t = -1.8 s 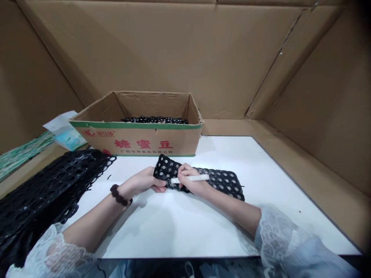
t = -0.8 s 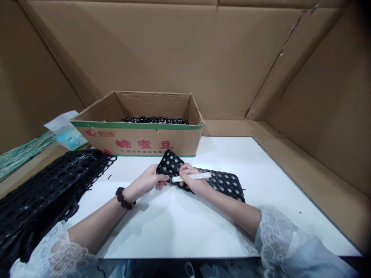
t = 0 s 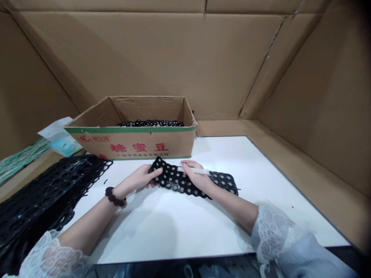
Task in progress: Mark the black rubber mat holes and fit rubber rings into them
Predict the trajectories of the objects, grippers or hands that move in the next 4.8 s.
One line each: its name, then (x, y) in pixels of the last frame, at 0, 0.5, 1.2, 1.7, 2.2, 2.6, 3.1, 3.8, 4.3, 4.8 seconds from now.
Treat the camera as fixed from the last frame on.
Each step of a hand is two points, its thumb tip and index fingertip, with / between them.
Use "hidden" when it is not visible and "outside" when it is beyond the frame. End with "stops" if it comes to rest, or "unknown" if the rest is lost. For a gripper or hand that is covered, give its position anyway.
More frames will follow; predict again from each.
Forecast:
black perforated rubber mat: (191, 181) (190, 181) (187, 188) stops
white marker pen: (194, 170) (192, 173) (194, 172) (192, 175) (195, 175) (189, 179) (193, 173) (190, 176) (191, 172) (192, 172)
left hand: (163, 172)/(160, 177) (161, 174)/(169, 167) (160, 177)/(163, 174) (169, 173)/(167, 179) (168, 170)/(165, 178) (170, 173)/(168, 180) (168, 170)/(166, 177) stops
right hand: (184, 164)/(185, 175) (182, 166)/(182, 177) (184, 166)/(179, 175) (182, 168)/(178, 177) (183, 168)/(182, 178) (179, 171)/(181, 179) (183, 168)/(182, 178) (180, 169)/(181, 181) (181, 166)/(179, 175) (183, 166)/(179, 175)

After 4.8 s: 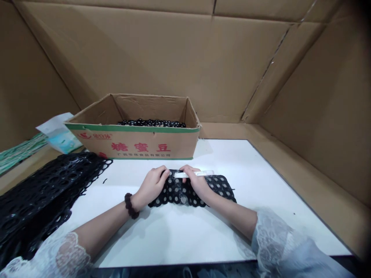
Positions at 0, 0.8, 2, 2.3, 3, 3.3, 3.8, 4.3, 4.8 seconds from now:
white marker pen: (194, 174) (194, 175) (192, 181) (187, 187) (188, 182) (190, 177) (189, 182) (189, 178) (189, 178)
left hand: (169, 170)/(166, 179) (168, 169)/(166, 177) (168, 181)/(162, 183) (168, 178)/(162, 182) (170, 178)/(164, 182) (167, 176)/(163, 180) (169, 177)/(168, 180) (166, 176)/(164, 178) (166, 175)/(163, 178)
right hand: (185, 168)/(181, 176) (184, 168)/(182, 178) (180, 174)/(183, 187) (177, 177)/(177, 183) (175, 176)/(178, 185) (180, 174)/(184, 186) (177, 174)/(180, 187) stops

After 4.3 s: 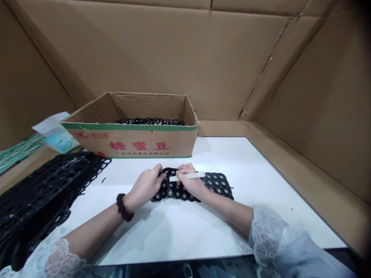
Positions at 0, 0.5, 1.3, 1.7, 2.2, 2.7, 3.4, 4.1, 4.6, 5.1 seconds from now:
left hand: (164, 174)/(163, 176) (165, 173)/(162, 176) (164, 169)/(155, 165) (163, 175)/(157, 170) (166, 175)/(165, 173) (165, 177)/(164, 172) (164, 178)/(160, 180) stops
right hand: (177, 172)/(180, 186) (177, 172)/(179, 185) (179, 168)/(180, 180) (183, 165)/(183, 177) (175, 172)/(178, 182) (172, 177)/(177, 185) (174, 175)/(178, 185) (175, 173)/(177, 185) stops

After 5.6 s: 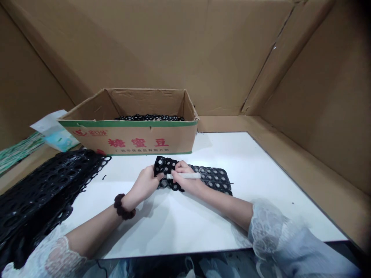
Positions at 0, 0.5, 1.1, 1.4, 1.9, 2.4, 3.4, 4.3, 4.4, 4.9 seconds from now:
black perforated rubber mat: (190, 178) (190, 177) (188, 177) (189, 176) (187, 176) (188, 176) (187, 177) (184, 178) (182, 178) (181, 181)
white marker pen: (184, 176) (185, 176) (185, 176) (181, 178) (185, 178) (179, 182) (184, 177) (191, 168) (189, 168) (189, 171)
left hand: (164, 174)/(161, 176) (162, 172)/(160, 173) (165, 172)/(162, 177) (166, 173)/(163, 178) (161, 182)/(164, 167) (161, 181)/(163, 168) (160, 180)/(158, 173) (158, 173)/(156, 174) (152, 163)/(147, 163) (158, 171)/(165, 167)
right hand: (172, 171)/(175, 183) (175, 170)/(174, 182) (174, 170)/(174, 183) (171, 171)/(174, 183) (173, 173)/(175, 186) (167, 177)/(172, 187) (173, 174)/(173, 186) (182, 161)/(182, 173) (180, 163)/(180, 174) (178, 166)/(179, 177)

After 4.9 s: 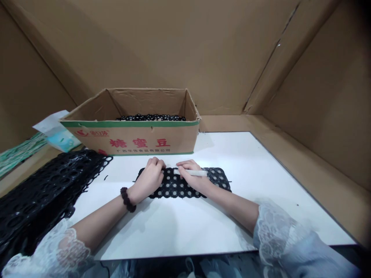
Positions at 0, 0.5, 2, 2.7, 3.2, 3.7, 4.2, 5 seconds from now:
left hand: (159, 172)/(167, 167) (159, 173)/(165, 174) (169, 172)/(165, 179) (167, 168)/(164, 175) (166, 166)/(163, 173) (167, 169)/(163, 173) (167, 178)/(157, 181) (167, 176)/(159, 180)

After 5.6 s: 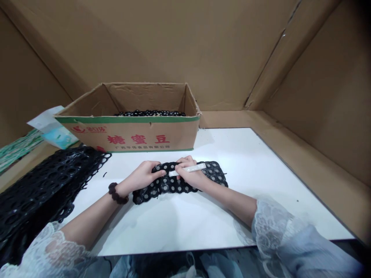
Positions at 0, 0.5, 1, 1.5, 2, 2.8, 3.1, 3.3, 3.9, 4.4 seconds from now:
left hand: (166, 171)/(158, 175) (170, 173)/(162, 179) (162, 174)/(157, 168) (162, 175)/(161, 166) (164, 191)/(158, 182) (159, 181)/(159, 182) (161, 181)/(158, 185) stops
right hand: (176, 167)/(179, 180) (172, 169)/(175, 178) (174, 169)/(177, 178) (180, 164)/(183, 174) (180, 165)/(180, 165) (174, 173)/(175, 175) (176, 170)/(177, 174) (175, 168)/(177, 173) (173, 168)/(176, 174) (171, 170)/(175, 177)

